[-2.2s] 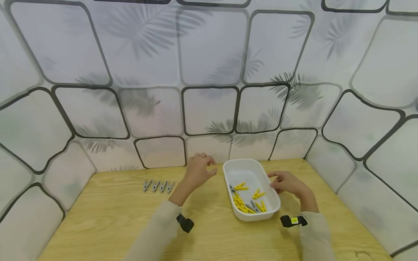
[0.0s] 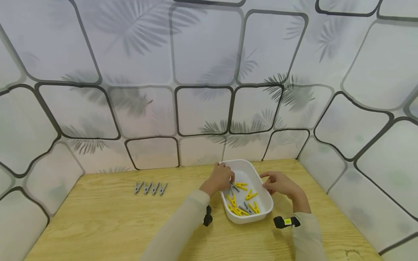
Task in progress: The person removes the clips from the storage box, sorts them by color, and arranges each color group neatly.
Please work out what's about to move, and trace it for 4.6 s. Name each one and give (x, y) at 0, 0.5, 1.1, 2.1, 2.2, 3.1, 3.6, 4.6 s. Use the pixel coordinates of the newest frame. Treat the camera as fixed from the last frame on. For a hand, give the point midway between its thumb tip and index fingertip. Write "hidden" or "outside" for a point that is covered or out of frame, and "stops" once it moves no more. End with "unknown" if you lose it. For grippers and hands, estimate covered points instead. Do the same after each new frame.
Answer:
gray clothespin: (233, 188) (235, 186) (230, 179) (183, 174) (180, 176) (171, 184) (171, 187) (171, 189)
left hand: (231, 182) (232, 182) (224, 178) (181, 175) (178, 178) (169, 187) (170, 189) (169, 195)

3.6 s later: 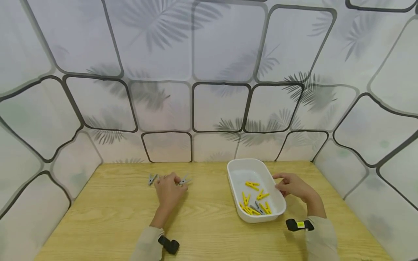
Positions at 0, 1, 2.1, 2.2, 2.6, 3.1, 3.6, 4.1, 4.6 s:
left hand: (182, 184) (182, 189) (180, 189) (180, 190) (181, 190) (183, 188) (189, 185) (217, 180) (250, 186)

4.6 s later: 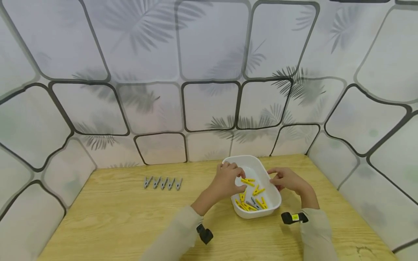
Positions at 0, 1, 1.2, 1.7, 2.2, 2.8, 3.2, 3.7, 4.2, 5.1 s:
gray clothespin: (254, 204) hidden hidden (255, 200) hidden hidden hidden (248, 188) (237, 176) (194, 169)
left hand: (244, 183) (260, 208) (258, 205) (257, 201) (257, 201) (256, 200) (253, 197) (244, 188) (236, 175) (193, 170)

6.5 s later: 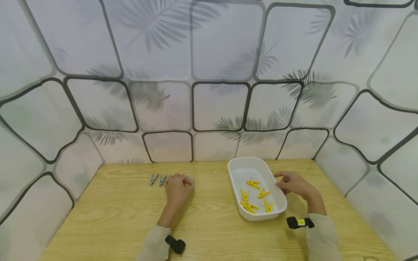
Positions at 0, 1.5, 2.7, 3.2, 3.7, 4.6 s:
left hand: (192, 185) (190, 189) (221, 181) (245, 186) (246, 196) (250, 193)

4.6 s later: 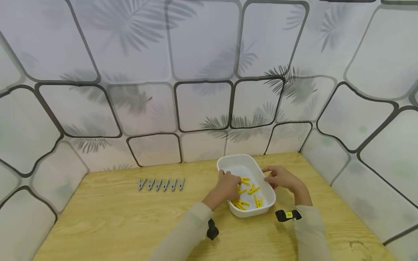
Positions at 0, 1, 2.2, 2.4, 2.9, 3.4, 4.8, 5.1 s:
yellow clothespin: (241, 191) (243, 190) (148, 180) (140, 184) (138, 194) stops
left hand: (239, 191) (243, 190) (148, 184) (139, 187) (138, 197) (133, 201) stops

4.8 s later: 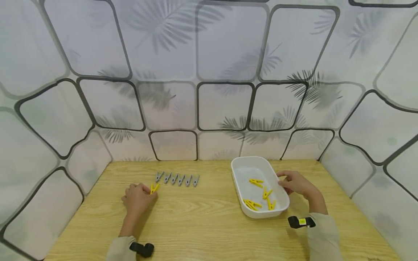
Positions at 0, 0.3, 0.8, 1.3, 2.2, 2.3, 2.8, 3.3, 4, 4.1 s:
left hand: (152, 194) (153, 192) (171, 179) (227, 165) (256, 180) (255, 180) (251, 183) (252, 183) (255, 180) (255, 179)

